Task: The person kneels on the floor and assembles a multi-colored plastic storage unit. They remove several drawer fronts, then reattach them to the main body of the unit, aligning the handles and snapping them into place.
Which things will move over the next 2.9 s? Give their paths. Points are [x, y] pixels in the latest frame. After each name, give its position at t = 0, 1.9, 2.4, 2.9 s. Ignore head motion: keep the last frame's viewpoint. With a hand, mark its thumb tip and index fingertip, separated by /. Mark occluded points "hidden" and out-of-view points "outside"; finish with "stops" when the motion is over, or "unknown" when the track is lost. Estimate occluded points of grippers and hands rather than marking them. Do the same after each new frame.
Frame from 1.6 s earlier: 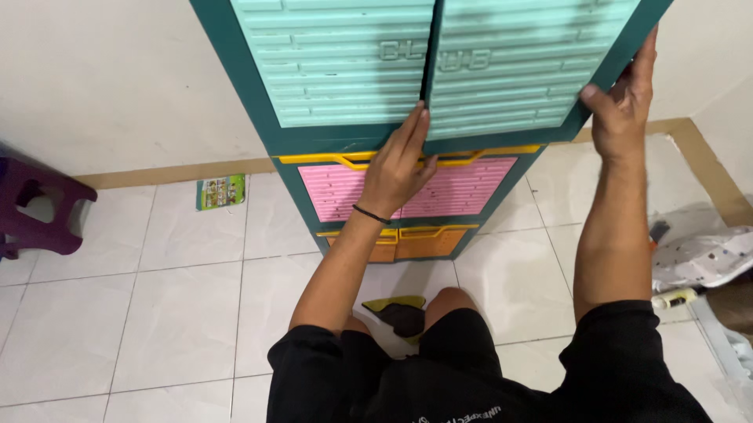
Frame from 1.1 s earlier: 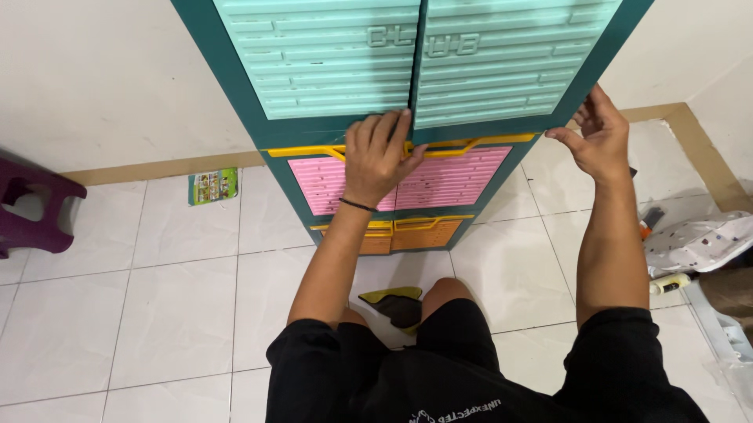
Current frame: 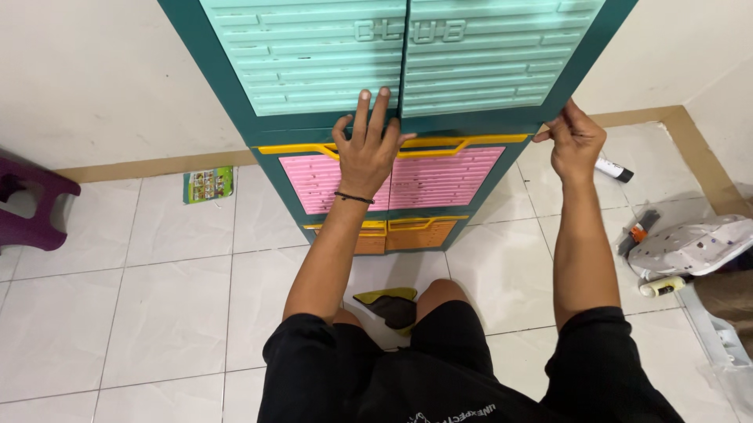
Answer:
right hand: [550, 111]/[559, 90] [542, 122]/[543, 109] [582, 95]/[579, 74] [514, 117]/[555, 79]

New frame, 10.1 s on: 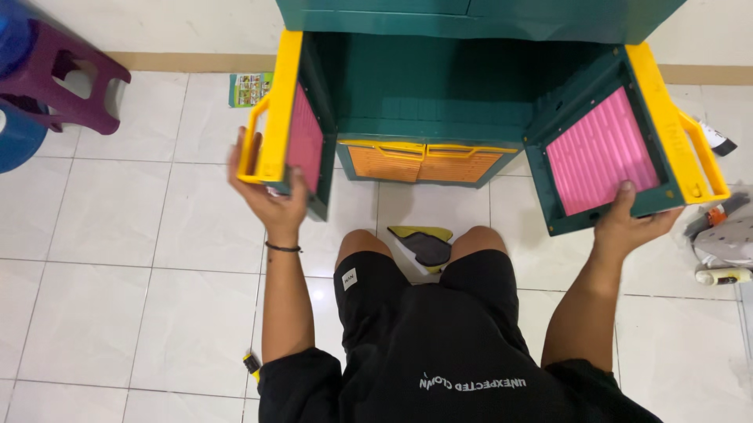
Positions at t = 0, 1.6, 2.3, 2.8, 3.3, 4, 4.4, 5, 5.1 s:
pink door panel with yellow handle: [609, 147] [619, 145] [635, 132] [631, 110] [645, 108] [635, 131] [660, 116] [657, 157] [651, 189]
pink door panel with yellow handle: [294, 129] [269, 118] stops
right hand: [628, 182]/[676, 175] [644, 109]/[673, 76] [640, 89]/[647, 41] [640, 82]/[637, 36] [655, 78]/[643, 40] [602, 56]/[633, 36] [596, 53]/[630, 30] [685, 123]/[718, 124] [742, 152]/outside

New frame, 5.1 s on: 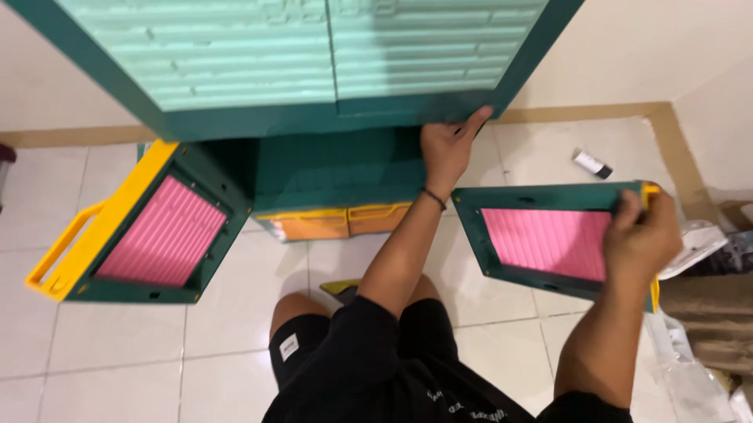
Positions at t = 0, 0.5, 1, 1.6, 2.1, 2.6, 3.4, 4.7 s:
pink door panel with yellow handle: [553, 241] [511, 280] [432, 312] [448, 294] [504, 286] [475, 313] [393, 362] [393, 362]
pink door panel with yellow handle: [153, 229] [153, 229] [153, 229] [153, 229] [153, 229] [153, 229] [226, 237] [297, 180]
left hand: [488, 114]/[478, 106] [445, 196]/[443, 180] outside [321, 374]/[328, 357] [266, 333]/[270, 322] [164, 325]/[121, 327] [281, 306]/[250, 282] [200, 152]/[138, 113]
right hand: [618, 198]/[628, 198] [566, 231]/[577, 231] [470, 229]/[485, 221] [475, 261]/[498, 231] [531, 278]/[549, 278] [466, 291]/[474, 281] [407, 267]/[413, 248] [347, 153]/[343, 139]

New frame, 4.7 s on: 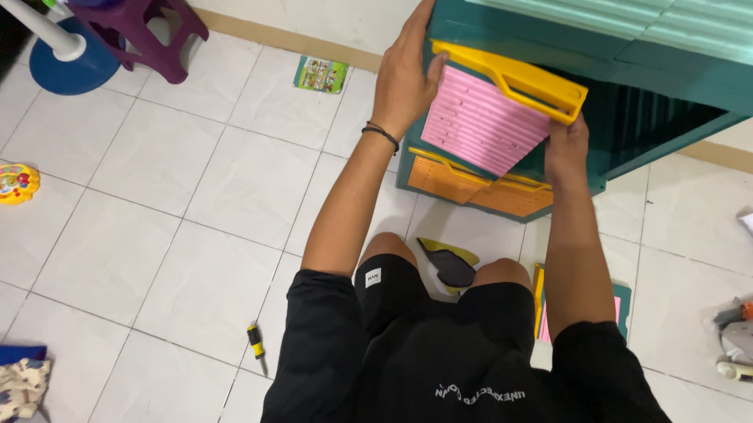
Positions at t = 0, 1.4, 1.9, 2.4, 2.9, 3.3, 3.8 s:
pink door panel with yellow handle: [492, 118] [408, 115] [378, 109] [367, 135] [318, 174] [360, 197] [549, 239]
left hand: [443, 55]/outside [456, 184]/[396, 125] [378, 183]/[367, 125] [334, 194]/[335, 160] [307, 237]/[292, 218] [365, 248]/[356, 238] [542, 301]/[546, 252]
right hand: [554, 109]/[551, 95] [514, 27]/outside [531, 26]/outside [541, 25]/outside [542, 35]/outside [435, 212]/[438, 171] [524, 296]/[548, 280]

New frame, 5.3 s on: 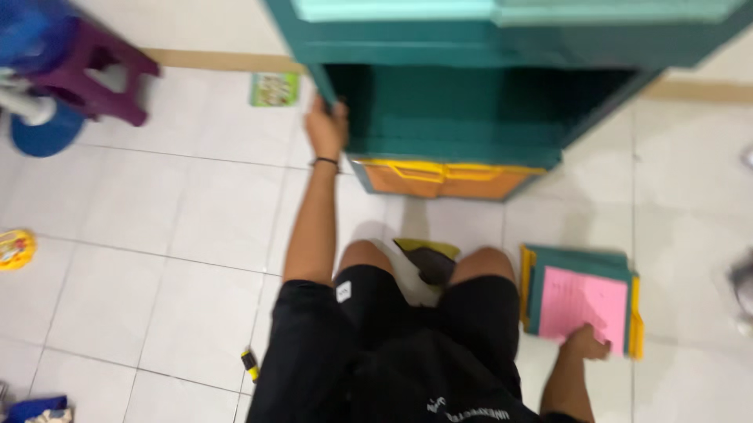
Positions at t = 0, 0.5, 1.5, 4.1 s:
pink door panel with yellow handle: [585, 308] [530, 345] stops
mint door panel with yellow handle: [394, 14] [394, 14] outside [47, 149]
mint door panel with yellow handle: [606, 16] [606, 16] outside [606, 255]
left hand: [341, 103]/[333, 95] [360, 41]/outside outside [52, 243]/[17, 244]
right hand: [590, 310]/[618, 330] [603, 133]/[636, 104] outside unknown

